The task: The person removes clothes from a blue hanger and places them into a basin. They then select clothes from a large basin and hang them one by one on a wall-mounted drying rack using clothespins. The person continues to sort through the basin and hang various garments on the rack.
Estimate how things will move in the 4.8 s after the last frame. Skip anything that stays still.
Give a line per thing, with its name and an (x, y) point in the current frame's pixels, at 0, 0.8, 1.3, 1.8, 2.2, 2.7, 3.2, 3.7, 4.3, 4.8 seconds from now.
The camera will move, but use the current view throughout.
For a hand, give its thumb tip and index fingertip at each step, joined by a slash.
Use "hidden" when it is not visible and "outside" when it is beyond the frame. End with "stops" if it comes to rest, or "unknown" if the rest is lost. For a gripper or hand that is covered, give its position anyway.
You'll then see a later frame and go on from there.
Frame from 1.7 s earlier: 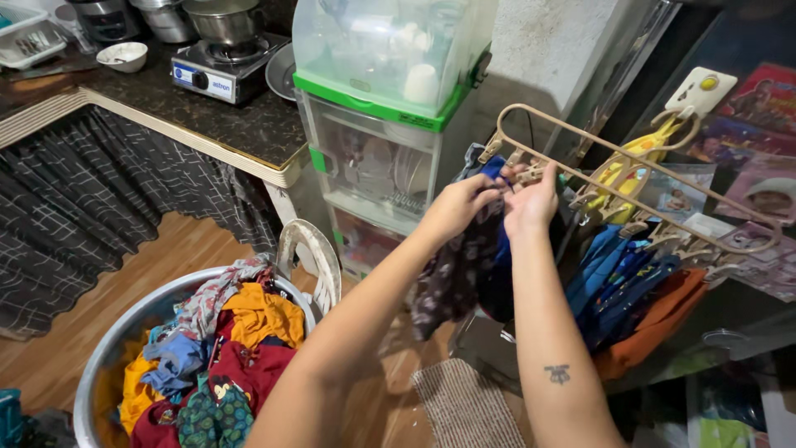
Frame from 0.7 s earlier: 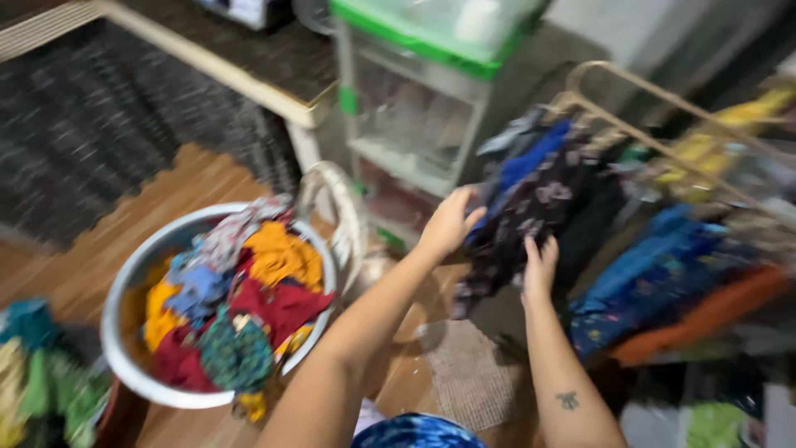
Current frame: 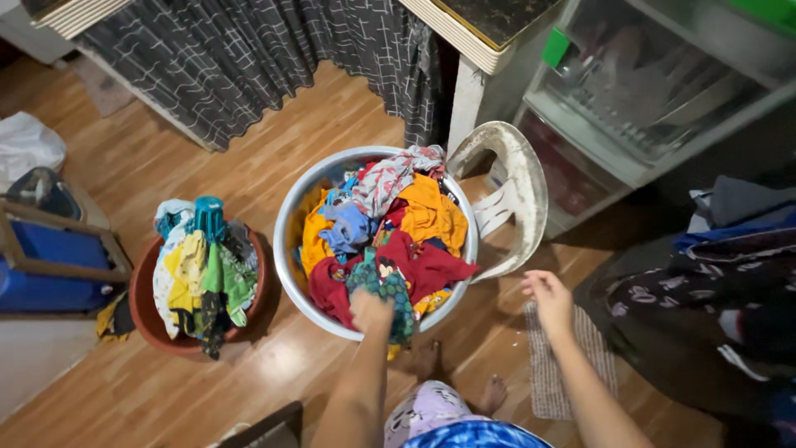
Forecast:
green patterned shorts: (383, 292) (381, 247) (414, 220) (452, 227) (474, 247) (746, 329) outside outside outside outside
left hand: (392, 299)/(369, 294) (379, 243)/(382, 221) (392, 264)/(384, 238) (410, 200)/(416, 199) (507, 223)/(522, 202) (683, 225)/(666, 208) (649, 229)/(637, 207) (725, 269)/(745, 252) (678, 308)/(685, 291) outside
right hand: (534, 277)/(528, 275) (412, 231)/(411, 231) (475, 160)/(473, 163) (543, 218)/(544, 222) (533, 202)/(516, 193) (689, 260)/(665, 275) outside outside outside outside

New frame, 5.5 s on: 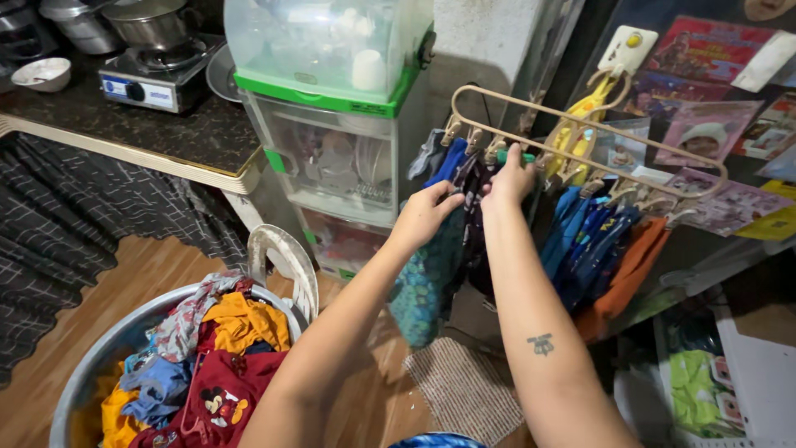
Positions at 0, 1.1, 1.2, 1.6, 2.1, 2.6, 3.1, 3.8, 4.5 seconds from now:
beige clip hanger with clothes: (587, 143) (593, 154) (590, 153) (590, 153) (590, 153) (590, 153) (576, 131) (402, 172) outside
green patterned shorts: (427, 284) (458, 264) (462, 265) (465, 283) (493, 257) (486, 245) (486, 240) (362, 280) outside
dark floral shorts: (471, 205) (471, 205) (471, 205) (471, 205) (471, 205) (471, 205) (460, 208) (341, 241) outside
left hand: (461, 198)/(453, 195) (502, 174)/(497, 166) (503, 171)/(497, 165) (501, 191)/(487, 188) (478, 265)/(450, 226) (423, 310)/(421, 303) (381, 330)/(383, 325) (319, 363)/(321, 355) outside
right hand: (514, 146)/(510, 156) (539, 165)/(525, 158) (538, 166)/(528, 157) (505, 206)/(502, 199) (504, 286)/(509, 281) (605, 181)/(624, 175) (635, 132)/(650, 134) (436, 160)/(441, 164) (22, 236)/(34, 232)

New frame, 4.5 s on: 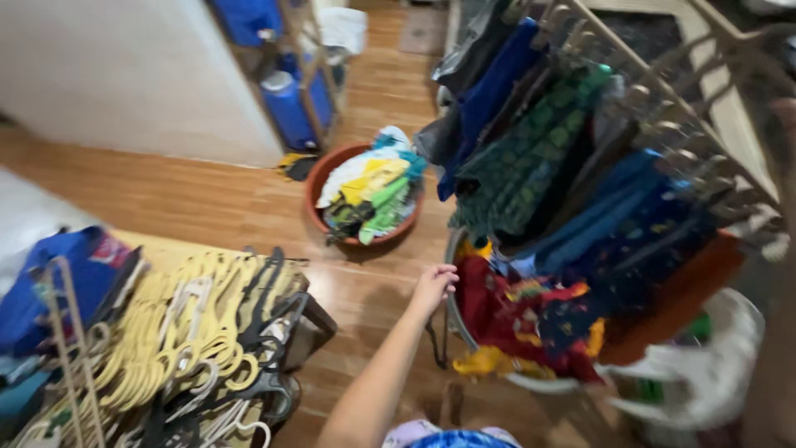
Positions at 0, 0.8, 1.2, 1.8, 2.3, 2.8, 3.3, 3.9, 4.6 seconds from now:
beige clip hanger with clothes: (678, 106) (357, 35) (360, 99) (417, 144) (415, 152) stops
green patterned shorts: (522, 156) (328, 89) (335, 122) (359, 141) (366, 149) stops
red clip hanger: hidden hidden hidden hidden hidden (527, 279) (546, 276) (559, 246) (695, 350)
dark red Mickey Mouse shirt: (510, 317) (510, 317) (510, 317) (510, 317) (510, 317) (512, 322) (533, 312) (540, 300) (540, 300)
left hand: (451, 274)/(454, 269) (349, 222)/(351, 218) (335, 208)/(339, 206) (349, 219)/(352, 217) (411, 217)/(416, 215) (495, 280)/(495, 276) (530, 273)/(525, 282) (568, 306)/(559, 305) (573, 295)/(573, 301)
right hand: (751, 128)/(753, 131) (386, 56)/(390, 62) (381, 126)/(383, 132) (429, 157)/(429, 154) (477, 194)/(474, 192) (552, 313)/(556, 303) (593, 324)/(591, 315) (549, 275)/(547, 271) (735, 403)/(736, 404)

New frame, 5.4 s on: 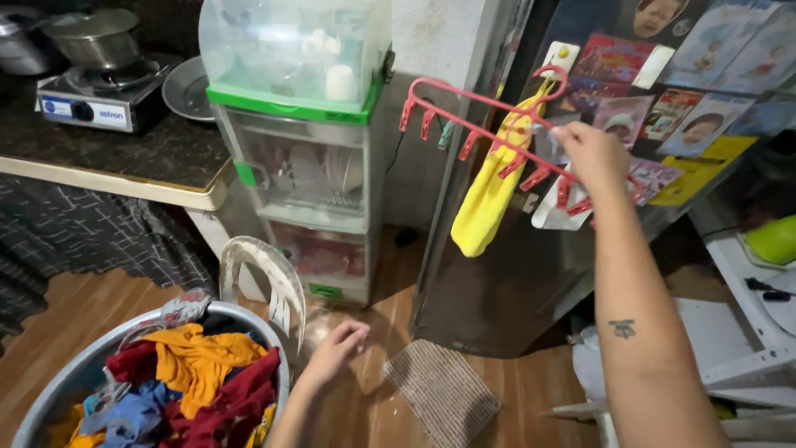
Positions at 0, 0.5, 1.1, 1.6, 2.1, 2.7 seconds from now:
light blue garment: (128, 419) (128, 419) (128, 419) (128, 419) (149, 430) (155, 414)
left hand: (361, 331)/(367, 331) (344, 332)/(348, 333) (287, 379)/(292, 380) (193, 440)/(182, 440) (186, 439)/(184, 433) (174, 435)/(186, 413)
right hand: (556, 133)/(564, 137) (548, 143)/(556, 139) (322, 333)/(316, 334) (289, 408)/(286, 410) (273, 415)/(267, 419) (281, 409)/(279, 409)

